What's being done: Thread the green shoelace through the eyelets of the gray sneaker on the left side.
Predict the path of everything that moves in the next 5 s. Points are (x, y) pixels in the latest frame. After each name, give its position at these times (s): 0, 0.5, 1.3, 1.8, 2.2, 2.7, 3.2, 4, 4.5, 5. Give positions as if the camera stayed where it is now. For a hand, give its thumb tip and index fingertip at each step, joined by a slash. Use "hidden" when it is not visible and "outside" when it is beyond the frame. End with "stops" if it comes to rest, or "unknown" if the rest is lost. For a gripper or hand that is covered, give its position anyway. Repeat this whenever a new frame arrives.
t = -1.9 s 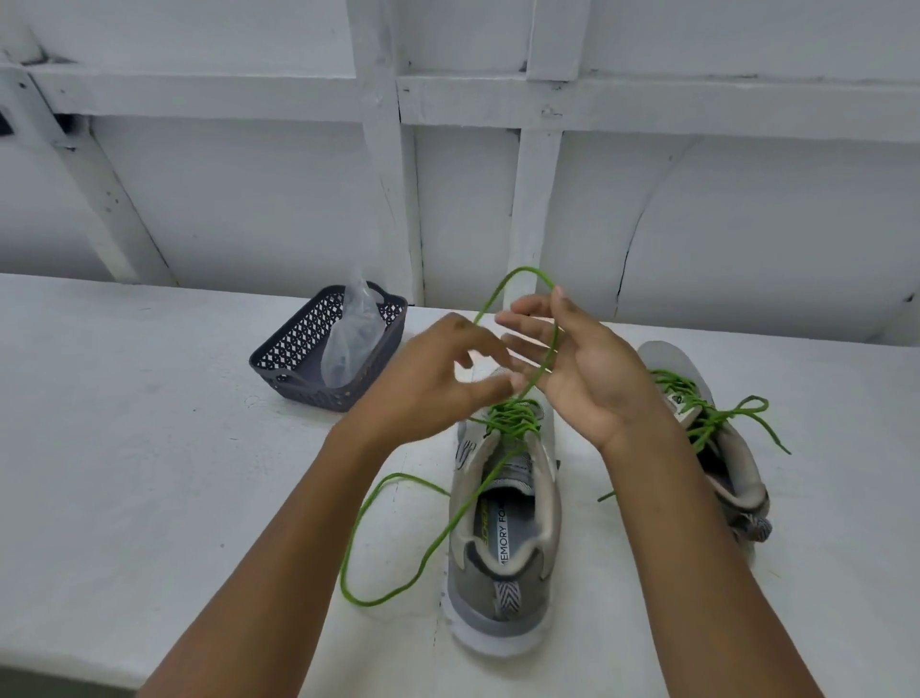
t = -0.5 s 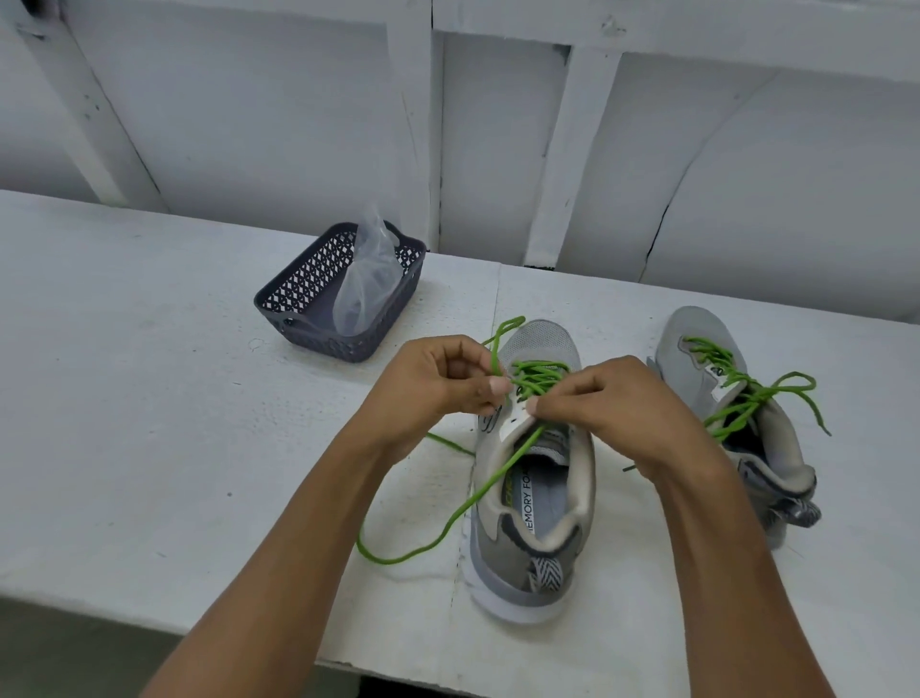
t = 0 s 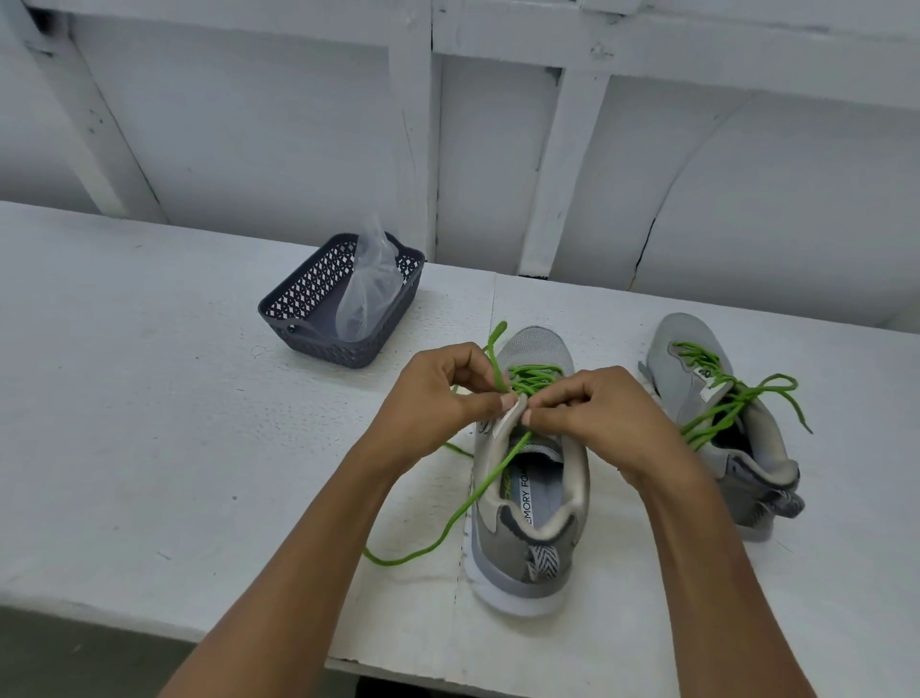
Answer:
green shoelace: (523, 386) (526, 385) (536, 397) (549, 395) (539, 396) (553, 392) (550, 386) (561, 399) (563, 389) (565, 400)
left hand: (513, 404)/(497, 392) (515, 369)/(512, 374) (523, 396)/(502, 340) (520, 393)/(487, 326) (512, 397)/(487, 330) (520, 397)/(527, 333) (531, 283)/(532, 294) (607, 376)/(592, 385) (592, 388)/(560, 397) (598, 394)/(581, 395)
right hand: (520, 420)/(523, 415) (518, 413)/(515, 419) (563, 419)/(587, 441) (586, 367)/(598, 403) (595, 431)/(601, 436) (639, 346)/(624, 370) (603, 395)/(599, 415) (638, 349)/(631, 353) (611, 351)/(623, 316) (590, 387)/(593, 394)

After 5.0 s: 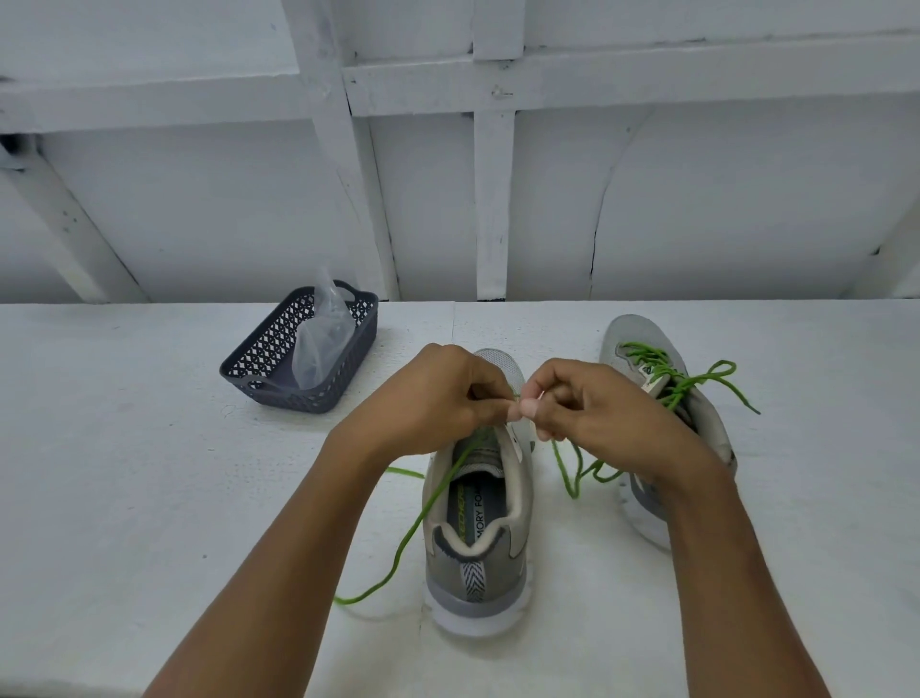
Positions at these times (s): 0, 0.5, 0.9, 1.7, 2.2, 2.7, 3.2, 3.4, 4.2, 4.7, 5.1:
green shoelace: (496, 417) (498, 416) (498, 415) (497, 413) (480, 425) (471, 429) (461, 450) (469, 441) (468, 430) (461, 422) (450, 427)
left hand: (526, 407)/(515, 410) (496, 440)/(496, 436) (502, 446)/(504, 439) (504, 446)/(499, 447) (449, 365)/(444, 381) (437, 463)/(434, 463) (469, 401)/(453, 432) (464, 450)/(448, 458) (429, 430)/(431, 443) (394, 361)/(402, 354) (400, 352)/(412, 349)
right hand: (516, 401)/(520, 408) (533, 426)/(532, 437) (538, 429)/(532, 440) (489, 439)/(518, 446) (504, 443)/(495, 412) (499, 439)/(512, 391) (509, 440)/(481, 426) (501, 435)/(487, 444) (498, 465)/(511, 435) (494, 443)/(513, 420) (449, 395)/(448, 404)

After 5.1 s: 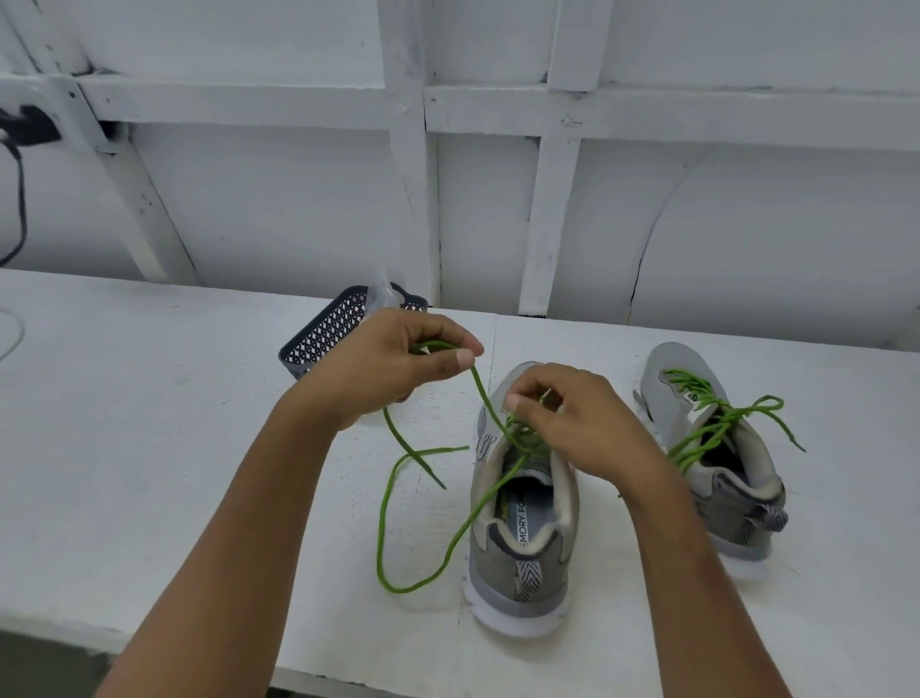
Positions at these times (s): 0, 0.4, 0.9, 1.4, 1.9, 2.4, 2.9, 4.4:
green shoelace: (506, 429) (513, 421) (513, 418) (516, 419) (525, 430) (517, 437) (530, 425) (509, 422)
left hand: (468, 352)/(477, 351) (436, 342)/(452, 331) (452, 372)/(437, 394) (432, 326)/(432, 340) (497, 439)/(484, 448) (495, 494)/(465, 499) (477, 492)/(469, 500) (440, 405)/(452, 393)
right hand: (505, 398)/(504, 407) (505, 394)/(512, 407) (512, 398)/(521, 394) (544, 436)/(551, 422) (541, 441)/(558, 436) (512, 476)/(510, 457) (610, 346)/(609, 352) (511, 443)/(517, 440)

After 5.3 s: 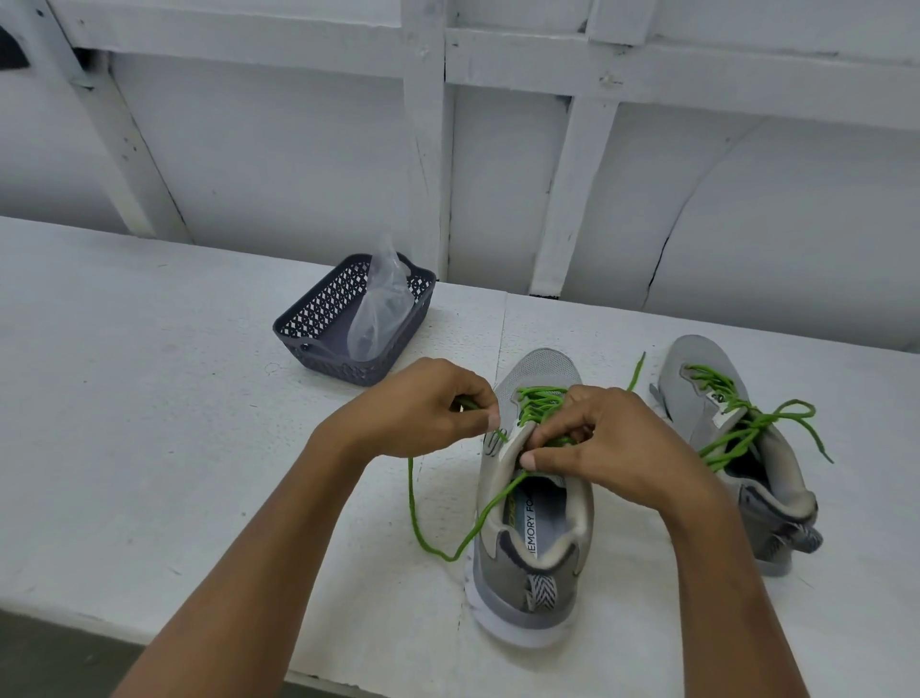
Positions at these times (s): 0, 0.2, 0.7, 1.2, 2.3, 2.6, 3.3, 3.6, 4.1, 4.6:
green shoelace: (526, 417) (526, 416) (528, 416) (537, 426) (545, 423) (544, 427) (534, 423) (536, 418) stops
left hand: (494, 417)/(497, 425) (498, 416)/(496, 424) (511, 437)/(515, 415) (510, 451)/(527, 414) (508, 442)/(520, 395) (544, 431)/(551, 391) (521, 346)/(521, 339) (539, 375)/(515, 380) (529, 386)/(492, 383) (534, 379)/(498, 392)
right hand: (514, 460)/(520, 449) (513, 460)/(517, 450) (521, 454)/(522, 454) (565, 429)/(571, 434) (607, 369)/(608, 385) (557, 411)/(559, 414) (529, 473)/(512, 462) (542, 433)/(547, 431) (514, 456)/(515, 439) (557, 399)/(579, 404)

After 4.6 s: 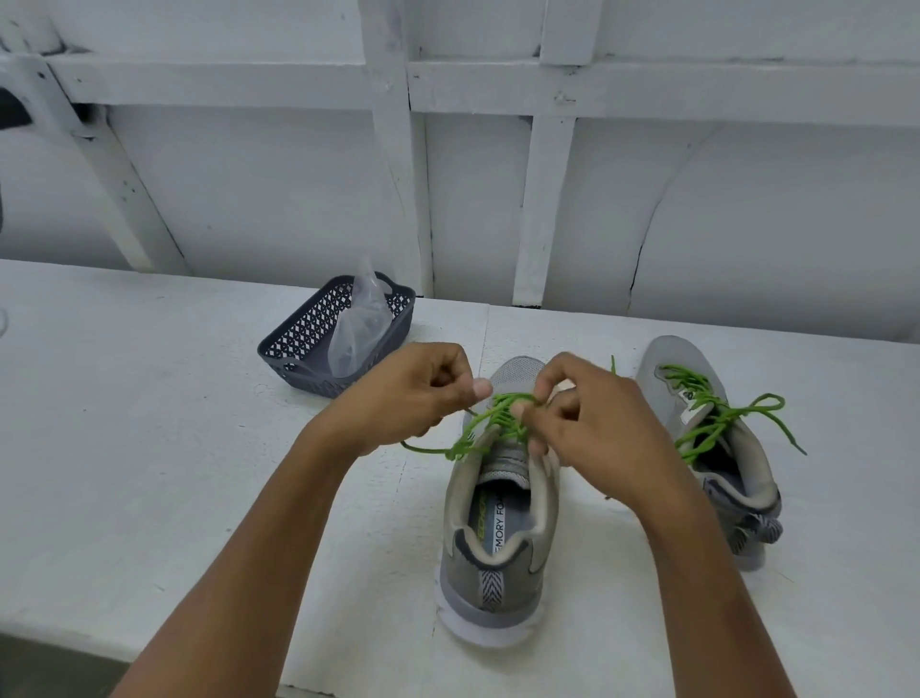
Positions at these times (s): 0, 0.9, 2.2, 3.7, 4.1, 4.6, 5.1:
green shoelace: (500, 420) (506, 415) (519, 426) (512, 413) (505, 409) (507, 377) (511, 379)
left hand: (494, 385)/(460, 399) (483, 365)/(508, 371) (480, 470)/(500, 393) (468, 307)/(484, 332) (456, 282)/(479, 306) (531, 261)/(542, 283) (509, 252)/(521, 252)
right hand: (516, 403)/(537, 407) (544, 371)/(545, 382) (562, 374)/(586, 395) (529, 387)/(559, 429) (523, 387)/(519, 403) (550, 173)/(520, 194) (526, 238)/(539, 288)

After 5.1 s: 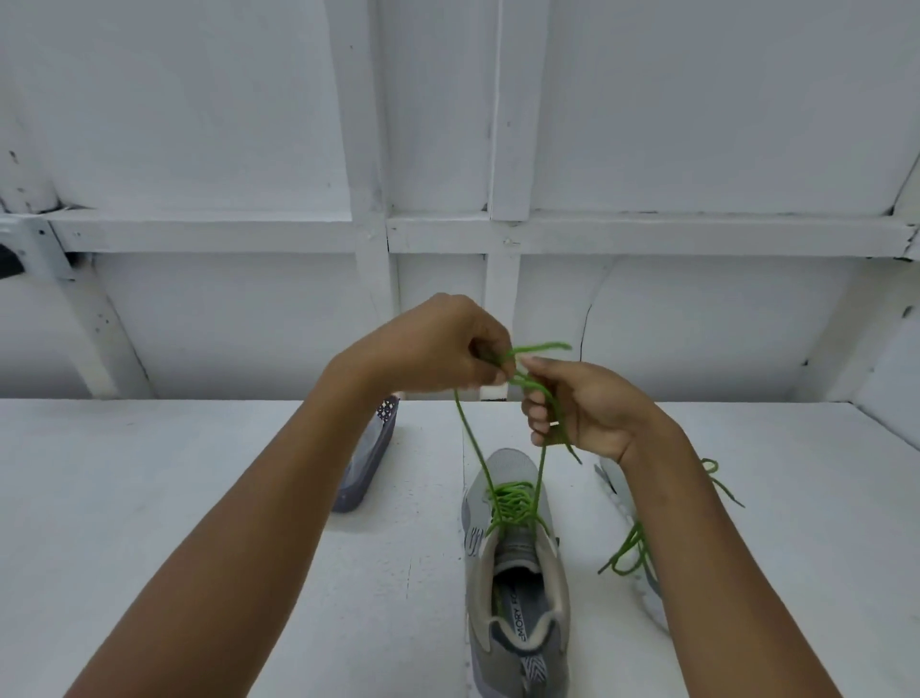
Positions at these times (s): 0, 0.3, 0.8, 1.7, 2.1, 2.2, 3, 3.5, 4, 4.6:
green shoelace: (515, 475) (514, 476) (518, 471) (525, 462) (516, 487) (514, 502) (516, 514) (513, 508) (509, 505) (508, 500)
left hand: (501, 373)/(509, 372) (513, 351)/(522, 352) (512, 374)/(519, 355) (509, 352)/(519, 348) (457, 365)/(454, 406) (468, 432)/(457, 466) (479, 519)/(473, 534) (467, 466)/(477, 486) (482, 446)/(489, 460) (496, 461)/(508, 446)
right hand: (512, 362)/(528, 400) (528, 359)/(513, 372) (542, 380)/(544, 380) (586, 337)/(589, 346) (554, 413)/(566, 431) (540, 497)/(553, 506) (569, 526)/(573, 530) (547, 450)/(535, 479) (536, 445)/(529, 466) (514, 478)/(503, 455)

